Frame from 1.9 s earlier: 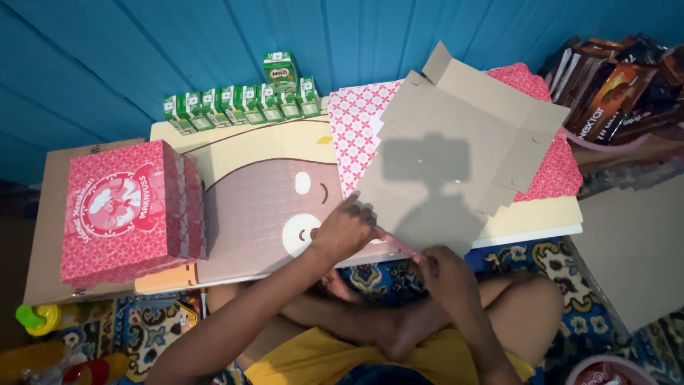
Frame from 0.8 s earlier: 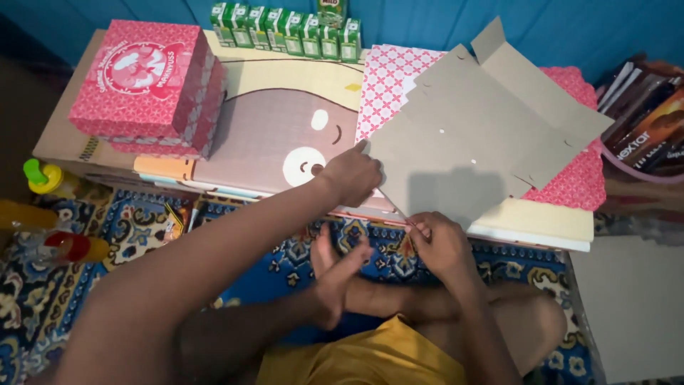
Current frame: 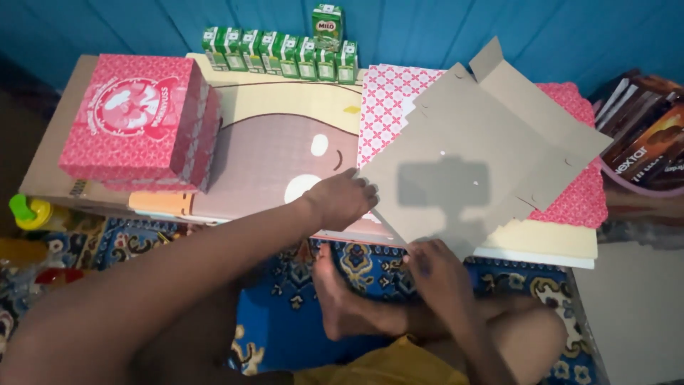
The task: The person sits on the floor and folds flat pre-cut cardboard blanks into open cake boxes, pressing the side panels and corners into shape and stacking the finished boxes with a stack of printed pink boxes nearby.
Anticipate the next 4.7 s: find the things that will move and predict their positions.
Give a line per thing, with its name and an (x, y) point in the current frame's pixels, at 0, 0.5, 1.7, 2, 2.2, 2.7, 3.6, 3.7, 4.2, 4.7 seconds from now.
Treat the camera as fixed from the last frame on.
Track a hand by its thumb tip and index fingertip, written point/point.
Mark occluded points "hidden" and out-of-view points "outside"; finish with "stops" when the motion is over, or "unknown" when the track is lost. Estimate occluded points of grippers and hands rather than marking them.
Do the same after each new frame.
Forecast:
flat cardboard box blank: (470, 160) (467, 143) (452, 147) (456, 150) (457, 149) (459, 148) (452, 154) (445, 153) (438, 155) (441, 161)
left hand: (354, 210)/(363, 200) (361, 196)/(365, 195) (343, 177)/(348, 180) (343, 178)/(351, 180) (344, 176)/(353, 178) (342, 178)/(353, 181) (327, 181)/(343, 162) (320, 169)/(333, 158) (329, 168)/(321, 175) (336, 170)/(327, 176)
right hand: (411, 260)/(413, 248) (414, 245)/(414, 239) (389, 240)/(390, 234) (386, 245)/(386, 234) (392, 240)/(391, 233) (390, 242)/(390, 231) (374, 242)/(364, 225) (371, 226)/(358, 213) (339, 164)/(326, 137) (344, 172)/(330, 139)

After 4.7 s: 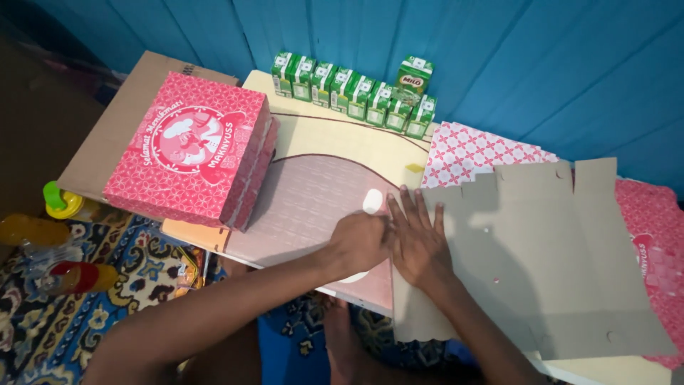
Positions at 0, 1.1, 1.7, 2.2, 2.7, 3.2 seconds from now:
left hand: (392, 236)/(378, 237) (390, 254)/(380, 257) (395, 256)/(379, 255) (381, 289)/(369, 285) (387, 283)/(377, 284) (379, 315)/(369, 307)
right hand: (398, 238)/(389, 199) (392, 262)/(392, 229) (396, 258)/(387, 224) (395, 264)/(389, 230) (397, 268)/(390, 229) (396, 276)/(389, 241)

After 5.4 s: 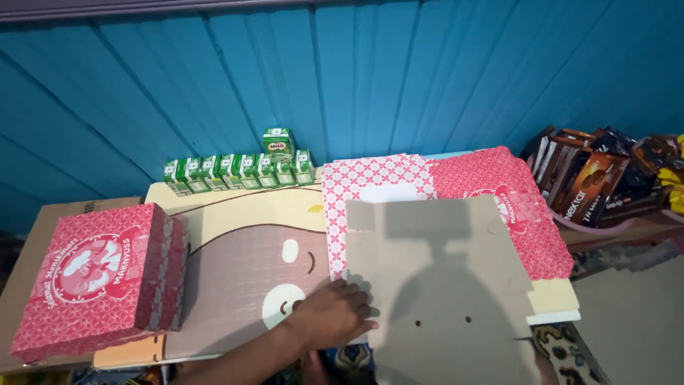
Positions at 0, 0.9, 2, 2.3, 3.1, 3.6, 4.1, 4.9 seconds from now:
flat cardboard box blank: (441, 305) (389, 274) (316, 261) stops
left hand: (372, 322)/(361, 314) (335, 325)/(334, 278) (366, 272)/(359, 238) (404, 230)/(388, 196) (404, 219)/(394, 188) (402, 216)/(393, 188) stops

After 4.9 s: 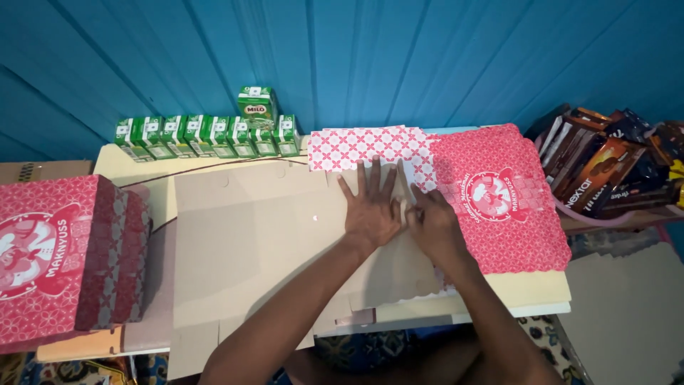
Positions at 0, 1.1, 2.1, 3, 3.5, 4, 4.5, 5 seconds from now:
left hand: (396, 201)/(395, 171) (404, 255)/(398, 213) (419, 272)/(432, 241) (408, 257)/(403, 215) (411, 257)/(399, 213) (403, 240)/(401, 202) (403, 228)/(391, 186) (402, 228)/(391, 186)
right hand: (411, 211)/(410, 189) (422, 283)/(421, 260) (450, 276)/(436, 272) (426, 279)/(438, 258) (422, 278)/(429, 255) (421, 256)/(428, 238) (417, 249)/(415, 227) (411, 238)/(413, 217)

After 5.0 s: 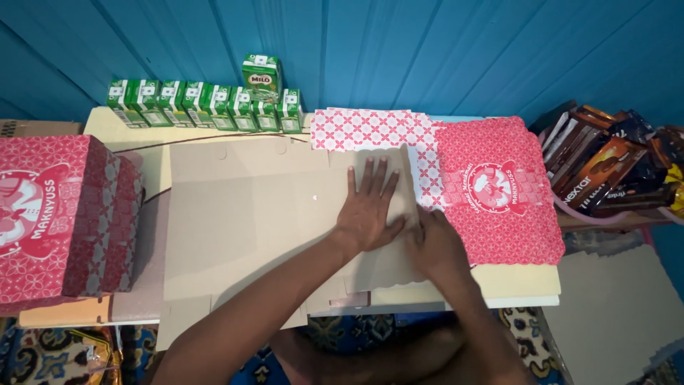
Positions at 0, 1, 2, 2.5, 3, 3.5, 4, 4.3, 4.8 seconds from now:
left hand: (405, 217)/(396, 174) (403, 220)/(396, 175) (405, 218)/(395, 174) (404, 217)/(393, 171) (403, 218)/(393, 172) (402, 219)/(393, 172) (403, 221)/(402, 176) (405, 224)/(402, 180) (404, 222)/(416, 204)
right hand: (412, 228)/(415, 208) (416, 208)/(416, 186) (421, 250)/(422, 234) (422, 262)/(422, 243) (418, 271)/(419, 246) (420, 275)/(419, 247) (432, 266)/(435, 242) (429, 267)/(431, 244) (423, 265)/(427, 243)

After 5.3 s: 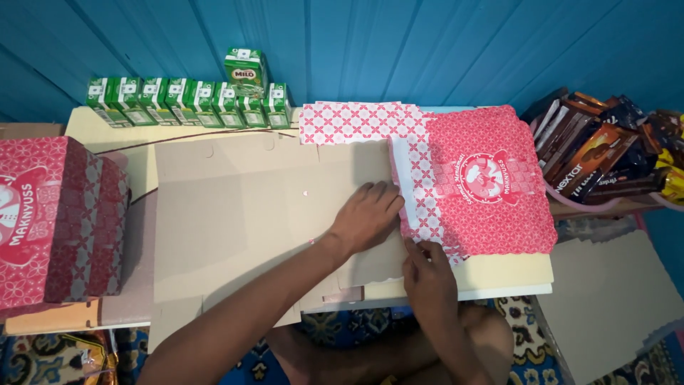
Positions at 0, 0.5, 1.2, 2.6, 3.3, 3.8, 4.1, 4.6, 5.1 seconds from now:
left hand: (393, 212)/(396, 199) (393, 212)/(398, 195) (398, 211)/(397, 196) (395, 208)/(394, 193) (384, 202)/(380, 164) (385, 201)/(375, 165) (367, 272)/(367, 259) (351, 295)/(346, 281) (348, 290)/(339, 281)
right hand: (410, 263)/(406, 239) (407, 255)/(409, 236) (400, 174)/(395, 167) (419, 247)/(413, 209) (376, 258)/(386, 210) (410, 240)/(411, 203) (419, 272)/(420, 254) (404, 279)/(403, 261) (404, 277)/(401, 262)

